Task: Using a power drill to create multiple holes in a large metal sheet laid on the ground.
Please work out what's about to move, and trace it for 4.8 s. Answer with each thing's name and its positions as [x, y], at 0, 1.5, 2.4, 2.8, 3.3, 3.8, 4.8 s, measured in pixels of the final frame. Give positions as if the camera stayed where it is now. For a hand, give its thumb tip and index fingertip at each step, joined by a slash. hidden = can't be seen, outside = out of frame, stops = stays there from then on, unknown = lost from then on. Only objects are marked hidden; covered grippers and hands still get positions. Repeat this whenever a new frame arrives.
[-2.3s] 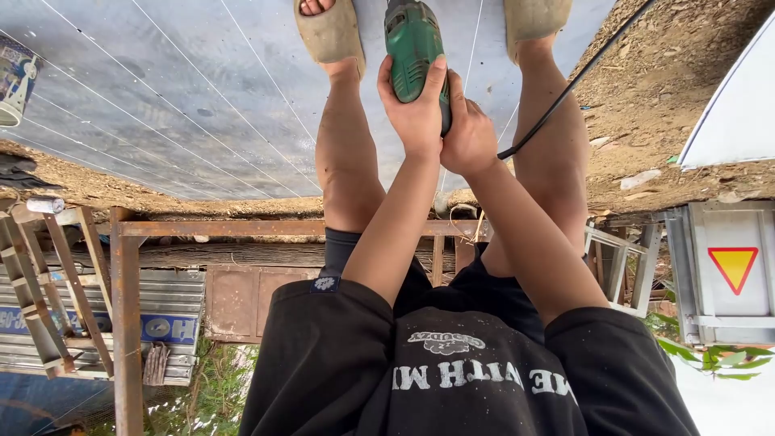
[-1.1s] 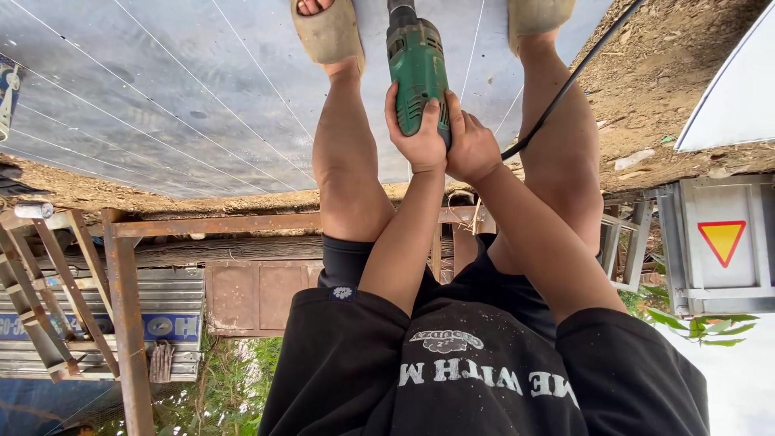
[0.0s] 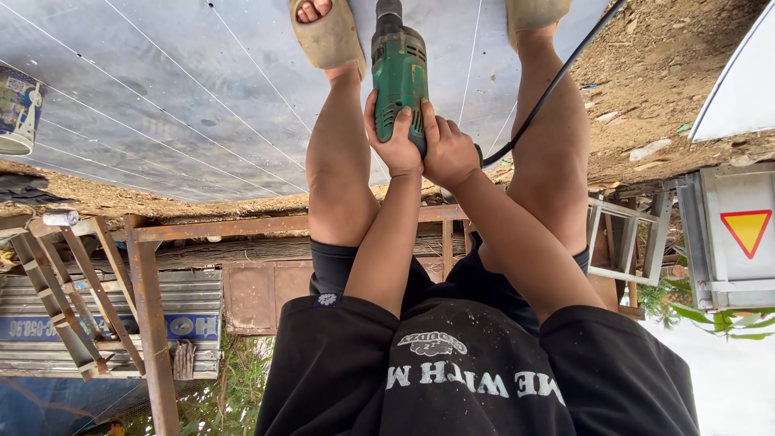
left hand: [408, 105]/[373, 90] [398, 112]/[364, 96] [396, 113]/[363, 95] [393, 111]/[362, 94] [402, 110]/[366, 93] [394, 114]/[361, 97] [406, 107]/[370, 90]
right hand: [415, 144]/[426, 99] [406, 146]/[417, 103] [401, 149]/[414, 104] [399, 148]/[411, 103] [403, 148]/[418, 102] [400, 149]/[415, 106] [407, 145]/[423, 100]

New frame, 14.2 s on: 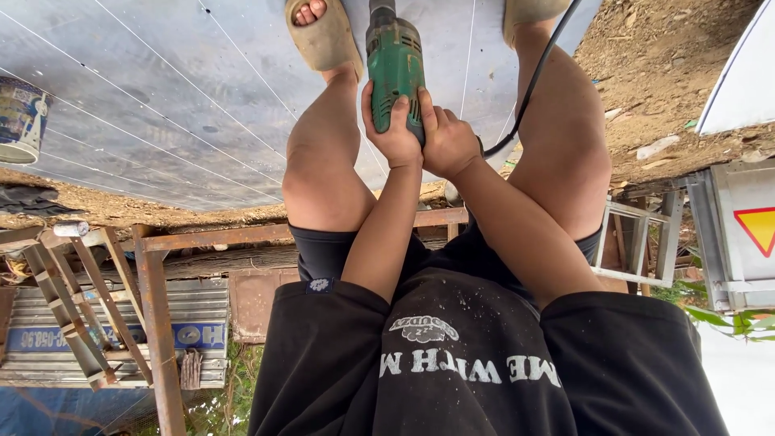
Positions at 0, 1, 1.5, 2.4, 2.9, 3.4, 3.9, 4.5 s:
green corded power drill: [395, 69] [410, 79] [399, 92] [401, 94] [392, 86] [395, 82] [403, 83] [446, 158]
left hand: [406, 94]/[370, 82] [429, 105]/[392, 85] [412, 115]/[375, 94] [413, 116]/[380, 100] [401, 109]/[370, 92] [406, 107]/[374, 90] [416, 99]/[376, 87] [467, 198]/[417, 176]
right hand: [413, 136]/[423, 87] [430, 132]/[449, 99] [418, 152]/[436, 109] [426, 145]/[443, 103] [410, 145]/[432, 102] [417, 141]/[438, 101] [434, 145]/[442, 97] [467, 221]/[489, 175]

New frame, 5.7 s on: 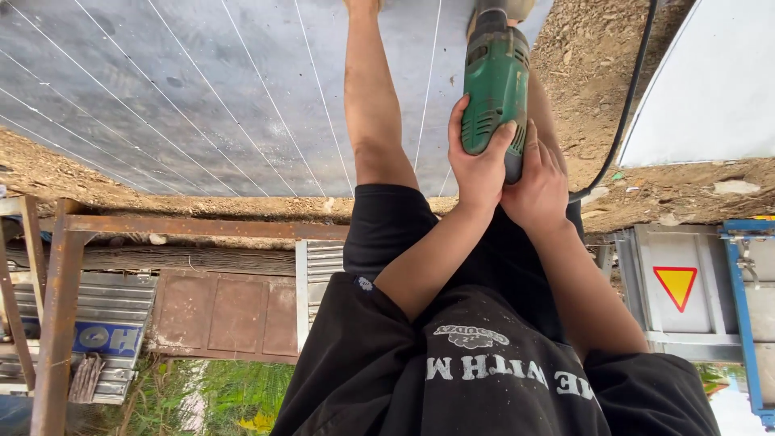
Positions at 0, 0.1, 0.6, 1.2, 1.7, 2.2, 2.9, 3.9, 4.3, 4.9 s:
green corded power drill: [495, 87] [479, 81] outside outside outside outside outside outside outside outside
left hand: [508, 122]/[462, 96] [491, 114]/[445, 88] outside outside outside outside outside outside outside outside
right hand: [497, 169]/[531, 120] [479, 167]/[514, 117] [455, 65]/[499, 14] [464, 60]/[499, 9] [467, 55]/[501, 2] [484, 43]/outside [489, 35]/outside [487, 37]/outside [475, 32]/outside [480, 29]/outside

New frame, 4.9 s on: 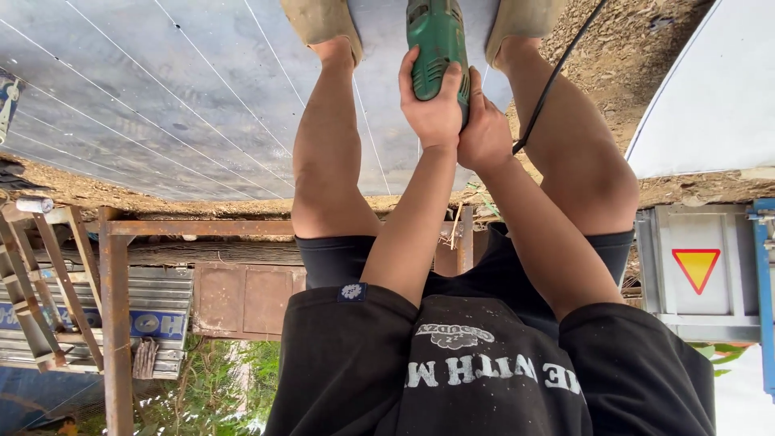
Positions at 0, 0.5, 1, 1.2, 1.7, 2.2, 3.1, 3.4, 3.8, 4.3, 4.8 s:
green corded power drill: [436, 44] [435, 52] [440, 53] [436, 52] [437, 57] [425, 58] stops
left hand: [452, 66]/[420, 50] [452, 74]/[423, 57] [461, 75]/[427, 53] [456, 77]/[421, 56] [456, 75]/[422, 54] [435, 81]/[405, 59] [432, 84]/[402, 62] [434, 83]/[404, 61] [436, 85]/[406, 63] [439, 79]/[409, 57] [439, 83]/[413, 64]
right hand: [451, 118]/[478, 69] [445, 121]/[476, 76] [440, 125]/[475, 80] [437, 128]/[470, 81] [436, 126]/[473, 79] [421, 129]/[456, 85] [418, 133]/[454, 87] [420, 134]/[456, 86] [421, 134]/[457, 88] [426, 129]/[459, 82] [429, 127]/[459, 84]

